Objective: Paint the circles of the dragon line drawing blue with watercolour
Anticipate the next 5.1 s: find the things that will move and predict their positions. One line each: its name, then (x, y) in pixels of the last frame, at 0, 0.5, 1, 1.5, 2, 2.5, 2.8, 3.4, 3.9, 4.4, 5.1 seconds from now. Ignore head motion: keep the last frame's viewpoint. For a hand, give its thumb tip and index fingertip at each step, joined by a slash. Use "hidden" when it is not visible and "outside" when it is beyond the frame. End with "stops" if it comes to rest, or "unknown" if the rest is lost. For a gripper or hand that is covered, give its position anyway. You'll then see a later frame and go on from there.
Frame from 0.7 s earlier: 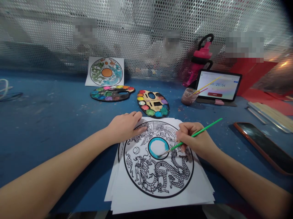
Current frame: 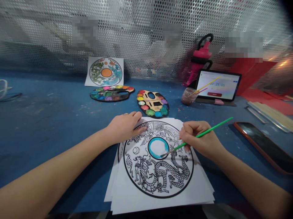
green paintbrush: (197, 137) (200, 140) (200, 142) (198, 142) (201, 141) (205, 138) (207, 136) (204, 138) (206, 137) (207, 138) (208, 139)
right hand: (178, 136)/(196, 139) (180, 139)/(199, 144) (177, 142)/(193, 147) (178, 142)/(194, 146) (181, 141)/(197, 145) (185, 139)/(199, 143) (186, 136)/(202, 141) (183, 142)/(196, 144) (184, 141)/(198, 143) (184, 143)/(198, 144) (185, 143)/(200, 145)

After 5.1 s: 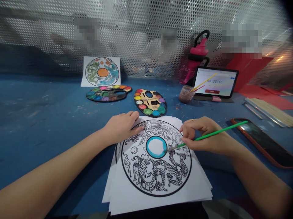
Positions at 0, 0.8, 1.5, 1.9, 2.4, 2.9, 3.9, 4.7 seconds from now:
green paintbrush: (206, 136) (206, 135) (205, 137) (204, 138) (202, 138) (205, 131) (206, 86) (208, 87)
right hand: (183, 141)/(198, 143) (183, 140)/(198, 142) (182, 140)/(197, 142) (182, 140)/(197, 142) (180, 141)/(195, 144) (183, 133)/(197, 137) (203, 82)/(205, 88) (204, 82)/(206, 88)

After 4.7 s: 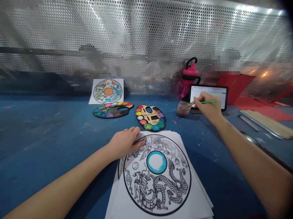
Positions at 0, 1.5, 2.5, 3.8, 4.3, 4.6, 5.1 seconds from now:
green paintbrush: (201, 103) (177, 124) (180, 121) (203, 99) (207, 98) (209, 98) (181, 119)
right hand: (196, 99)/(199, 105) (167, 120)/(177, 127) (170, 117)/(180, 124) (197, 96)/(201, 102) unknown

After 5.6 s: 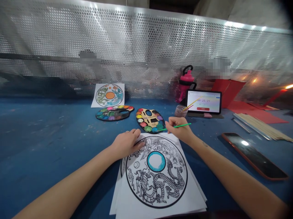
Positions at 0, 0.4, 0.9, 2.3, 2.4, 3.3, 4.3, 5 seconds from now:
right hand: (166, 123)/(175, 129) (168, 121)/(176, 127) (169, 122)/(178, 128) (166, 128)/(172, 130) (166, 129)/(172, 131) (169, 126)/(174, 128) (165, 126)/(172, 128) (169, 129)/(174, 130)

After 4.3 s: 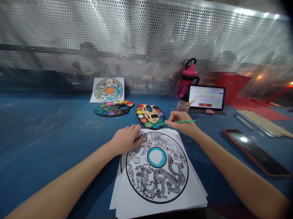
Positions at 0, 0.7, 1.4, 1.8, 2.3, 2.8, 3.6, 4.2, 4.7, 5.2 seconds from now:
green paintbrush: (177, 122) (180, 124) (178, 140) (178, 141) (188, 132) (189, 150) (186, 149) (187, 147) (191, 145) (189, 147)
right hand: (167, 122)/(173, 124) (171, 125)/(176, 126) (172, 135)/(174, 140) (172, 135)/(175, 140) (174, 128)/(188, 135) (171, 148)/(188, 152) (170, 146)/(185, 150) (172, 146)/(189, 147) (175, 144)/(192, 146) (174, 147)/(190, 149)

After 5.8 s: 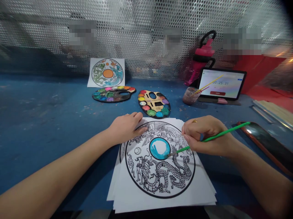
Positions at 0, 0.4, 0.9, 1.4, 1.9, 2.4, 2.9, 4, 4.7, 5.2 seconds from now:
green paintbrush: (207, 139) (215, 132) (209, 135) (205, 130) (193, 134) (193, 138) (193, 139) (194, 139) (197, 134) (194, 131)
right hand: (185, 139)/(207, 142) (191, 130)/(215, 135) (188, 135)/(210, 138) (183, 127)/(202, 135) (174, 132)/(189, 139) (175, 136)/(194, 141) (175, 137)/(194, 141) (176, 138)/(196, 141) (178, 133)/(195, 139) (176, 130)/(190, 136)

